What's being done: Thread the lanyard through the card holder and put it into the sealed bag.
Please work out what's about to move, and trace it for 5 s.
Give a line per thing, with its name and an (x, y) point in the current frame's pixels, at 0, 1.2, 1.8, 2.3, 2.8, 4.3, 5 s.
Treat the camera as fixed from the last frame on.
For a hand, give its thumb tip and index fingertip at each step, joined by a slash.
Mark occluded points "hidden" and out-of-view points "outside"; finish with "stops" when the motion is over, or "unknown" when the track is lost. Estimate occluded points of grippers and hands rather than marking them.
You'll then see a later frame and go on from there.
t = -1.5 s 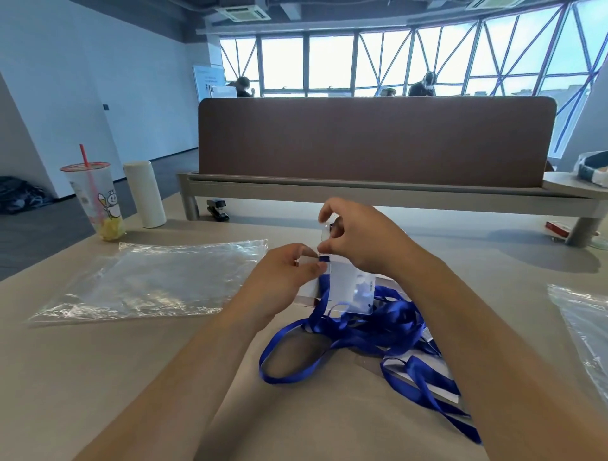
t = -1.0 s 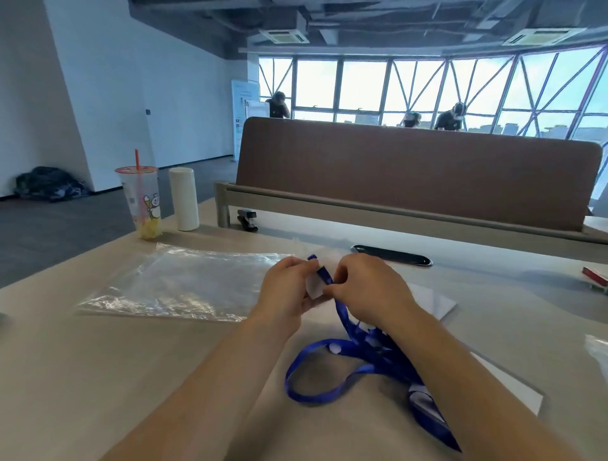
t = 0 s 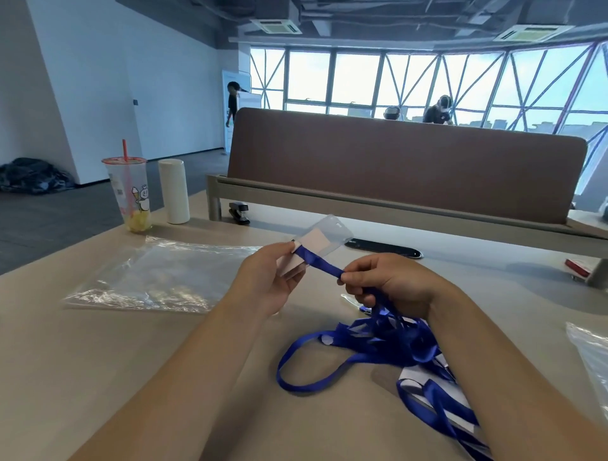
clear card holder wrapped with blue lanyard: (315, 249) (320, 266) (309, 248) (346, 284) (349, 305) (335, 289) (346, 281)
clear zip bag with red seal: (176, 276) (176, 276) (176, 276) (176, 276) (176, 276) (176, 276) (192, 277)
left hand: (298, 248)/(297, 245) (304, 251)/(296, 242) (291, 245)/(290, 244) (336, 269)/(338, 259) (339, 282)/(336, 273) (328, 263)/(327, 259) (289, 252)/(294, 259)
right hand: (341, 282)/(338, 290) (332, 246)/(330, 254) (332, 285)/(327, 292) (368, 289)/(369, 295) (352, 262)/(353, 264) (329, 273)/(338, 254) (342, 264)/(349, 261)

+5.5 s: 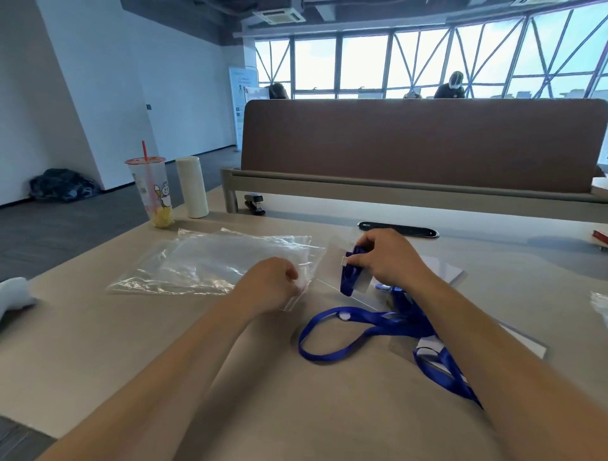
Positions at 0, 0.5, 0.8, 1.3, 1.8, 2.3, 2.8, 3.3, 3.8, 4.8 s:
clear card holder wrapped with blue lanyard: (351, 273) (352, 274) (353, 266) (371, 246) (356, 264) (354, 267) (353, 268) (348, 267) (325, 263) (328, 258)
clear zip bag with red seal: (233, 264) (235, 263) (236, 261) (248, 258) (246, 260) (254, 260) (258, 261) (261, 261) (269, 262) (297, 257)
left hand: (302, 284)/(298, 275) (310, 292)/(300, 292) (306, 268)/(305, 271) (326, 262)/(323, 253) (321, 248)/(320, 254) (335, 250)/(337, 256) (332, 248)/(338, 247) (338, 248)/(344, 257) (319, 237)/(323, 242) (319, 226)/(318, 235)
right hand: (346, 257)/(353, 250) (349, 258)/(355, 256) (349, 250)/(357, 247) (370, 229)/(375, 226) (350, 252)/(357, 243) (347, 252)/(357, 238) (347, 250)/(359, 236) (346, 244)/(357, 239) (344, 253)/(334, 244) (345, 239)/(346, 211)

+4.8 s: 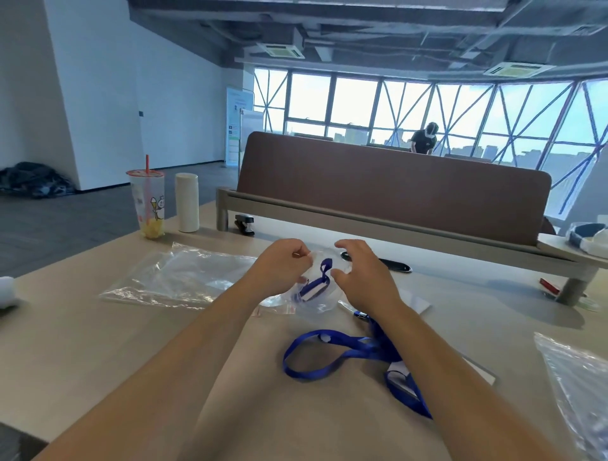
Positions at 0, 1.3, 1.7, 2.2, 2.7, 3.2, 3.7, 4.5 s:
clear card holder wrapped with blue lanyard: (315, 283) (286, 290) (282, 302) (287, 304) (292, 315) (292, 319) (294, 317) (289, 316)
clear zip bag with red seal: (290, 280) (289, 271) (277, 281) (278, 286) (286, 293) (283, 298) stops
left hand: (310, 254)/(308, 262) (260, 239)/(262, 238) (266, 245)/(264, 248) (273, 242)/(272, 245) (279, 248)/(277, 252) (273, 255)/(270, 260) (282, 265)/(280, 265) (285, 262)/(286, 261)
right hand: (332, 268)/(334, 243) (344, 233)/(340, 236) (308, 262)/(315, 233) (293, 256)/(300, 248) (288, 254)/(288, 252) (283, 262)/(283, 265) (289, 268)/(287, 272) (291, 266)/(290, 265)

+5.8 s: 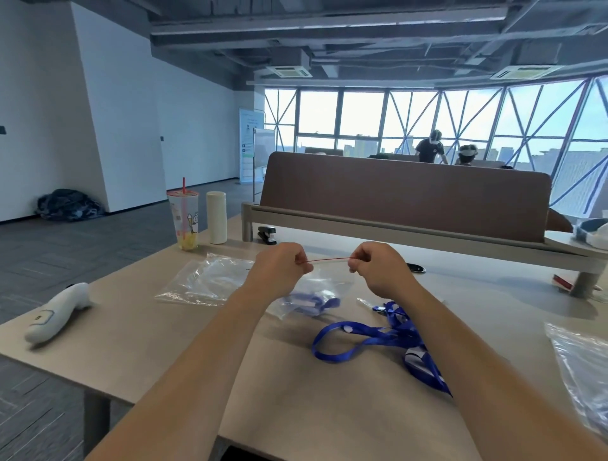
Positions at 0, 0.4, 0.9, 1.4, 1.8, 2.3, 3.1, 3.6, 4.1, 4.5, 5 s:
clear card holder wrapped with blue lanyard: (312, 304) (315, 307) (318, 286) (412, 238) outside hidden outside outside outside outside outside
clear zip bag with red seal: (313, 290) (310, 291) (313, 271) (390, 211) (557, 242) outside outside outside outside outside outside
left hand: (310, 263)/(304, 267) (276, 270)/(269, 275) (273, 245)/(280, 245) (331, 147)/(336, 147) (439, 157)/(445, 160) outside (586, 277)/(589, 281) (550, 314)/(551, 321) (541, 327)/(542, 329) (547, 309)/(552, 306) (482, 283)/(474, 287)
right hand: (351, 258)/(350, 263) (363, 262)/(360, 266) (372, 241)/(365, 244) (445, 148)/(440, 149) outside outside outside outside outside outside (534, 299)/(540, 306)

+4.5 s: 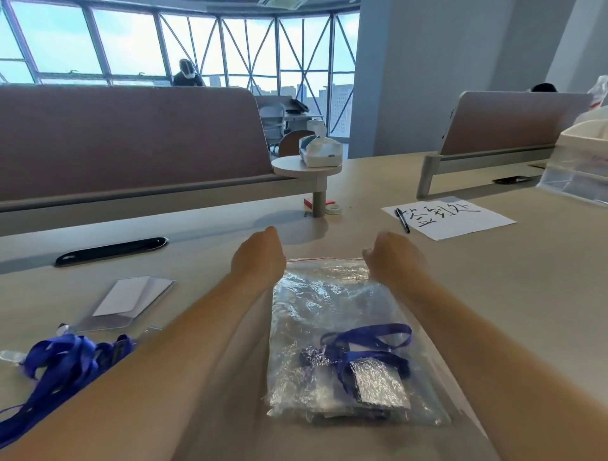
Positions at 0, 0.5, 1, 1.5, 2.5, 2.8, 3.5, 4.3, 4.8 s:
clear card holder with white card: (155, 377) (155, 377) (154, 370) (127, 330) outside outside outside outside outside
blue lanyard with clip: (59, 373) (59, 373) (59, 373) (59, 373) (59, 373) (156, 359) (148, 361) (146, 326) (120, 325)
left hand: (268, 252)/(271, 247) (143, 268)/(135, 279) (63, 323)/(61, 329) (75, 319)/(71, 307) outside outside outside outside outside
right hand: (371, 245)/(379, 247) (220, 261)/(234, 265) (152, 375)/(189, 344) (167, 285)/(167, 274) outside/(24, 352) (26, 374)/(20, 367) (21, 401)/(15, 384) outside outside

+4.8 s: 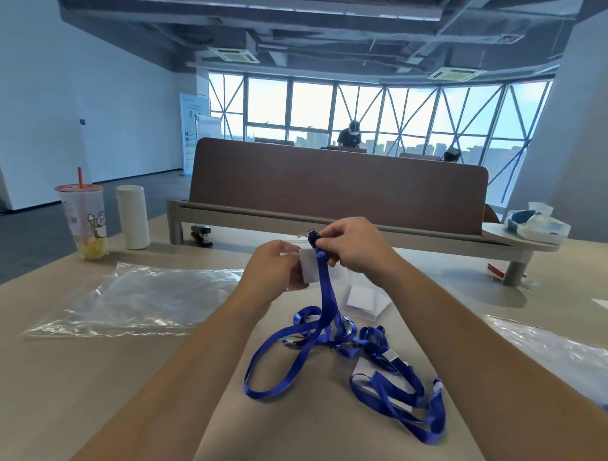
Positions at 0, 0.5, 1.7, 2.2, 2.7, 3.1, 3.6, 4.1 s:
clear card holder with white card: (312, 266) (304, 296) (284, 258) (305, 325) (287, 301) (270, 265) (281, 263) (305, 332)
blue lanyard with clip: (320, 318) (319, 327) (303, 324) (321, 324) (292, 300) (280, 298) (275, 290) (292, 315)
left hand: (301, 257)/(302, 252) (293, 286)/(302, 283) (258, 255)/(267, 259) (297, 288)/(296, 284) (277, 268)/(270, 272) (246, 257)/(244, 258) (258, 250)/(268, 255) (298, 293)/(296, 291)
right hand: (320, 239)/(316, 245) (302, 271)/(301, 278) (297, 292)/(295, 295) (307, 278)/(306, 277) (296, 281)/(297, 289) (274, 287)/(269, 297) (294, 300)/(290, 303) (310, 289)/(307, 290)

